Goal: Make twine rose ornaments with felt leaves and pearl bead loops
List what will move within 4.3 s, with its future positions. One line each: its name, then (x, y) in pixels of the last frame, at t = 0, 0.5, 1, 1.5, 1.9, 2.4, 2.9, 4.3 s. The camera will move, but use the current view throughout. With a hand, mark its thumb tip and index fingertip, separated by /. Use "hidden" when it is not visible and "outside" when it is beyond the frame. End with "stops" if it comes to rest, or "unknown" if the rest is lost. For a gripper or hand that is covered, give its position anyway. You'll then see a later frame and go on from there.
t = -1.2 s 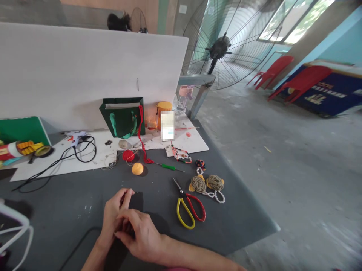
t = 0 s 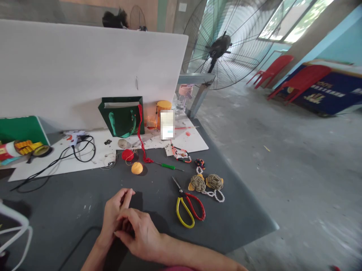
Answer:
left hand: (132, 191)/(134, 196) (137, 194)/(138, 200) (135, 199)/(140, 197) (135, 204)/(137, 200) (135, 205)/(135, 204) (134, 205)/(136, 203) (134, 206)/(136, 203) (136, 209)/(136, 207)
right hand: (118, 236)/(116, 225) (125, 221)/(129, 217) (141, 204)/(138, 213) (149, 194)/(148, 208) (149, 194)/(149, 210) stops

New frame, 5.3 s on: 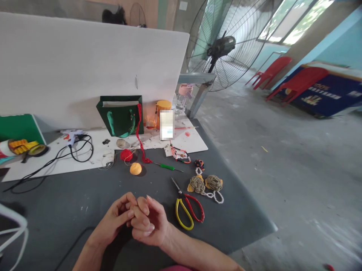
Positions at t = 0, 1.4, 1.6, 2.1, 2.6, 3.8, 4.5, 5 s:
smartphone with lit screen and strap: (167, 125) (167, 125) (167, 125) (167, 125) (167, 125) (167, 125) (166, 125) (128, 134)
left hand: (135, 211)/(133, 208) (133, 215)/(133, 209) (133, 216)/(132, 210) (133, 216)/(132, 211) (134, 215)/(133, 210) (138, 201)/(144, 200) (144, 210)/(149, 204) (110, 143)/(121, 140)
right hand: (148, 196)/(147, 213) (148, 198)/(149, 217) (148, 198)/(149, 217) (148, 198)/(149, 217) (148, 197)/(149, 216) (168, 139)/(183, 131) (158, 137)/(171, 128) (127, 151)/(139, 134)

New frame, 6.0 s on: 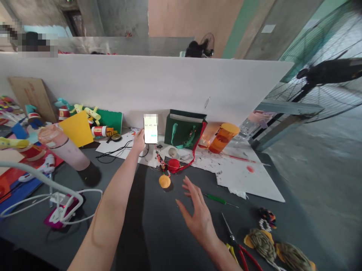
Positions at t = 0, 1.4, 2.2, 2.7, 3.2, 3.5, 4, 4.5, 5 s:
left hand: (144, 128)/(147, 128) (147, 126)/(147, 124) (190, 203)/(197, 203) (185, 202)/(192, 204) (187, 203)/(194, 209) (183, 202)/(191, 208) (179, 200)/(198, 214) (186, 206)/(199, 209) (205, 248)/(211, 221)
right hand: (181, 197)/(186, 177) (190, 210)/(192, 193) (193, 208)/(186, 214) (184, 215)/(184, 214) (186, 214)/(185, 216) (184, 214)/(183, 217) (180, 216)/(178, 224) (188, 214)/(188, 231) (204, 218)/(199, 242)

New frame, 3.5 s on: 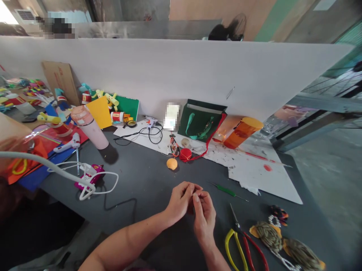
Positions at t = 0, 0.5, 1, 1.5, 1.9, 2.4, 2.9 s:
left hand: (195, 184)/(201, 191) (191, 182)/(207, 197) (197, 187)/(209, 193) (213, 221)/(220, 204) (216, 233)/(223, 209) (215, 229)/(221, 210) (210, 216)/(220, 208)
right hand: (194, 195)/(193, 198) (191, 195)/(188, 203) (198, 195)/(196, 210) (213, 202)/(206, 220) (221, 208)/(219, 227) (215, 204)/(207, 225) (214, 203)/(212, 225)

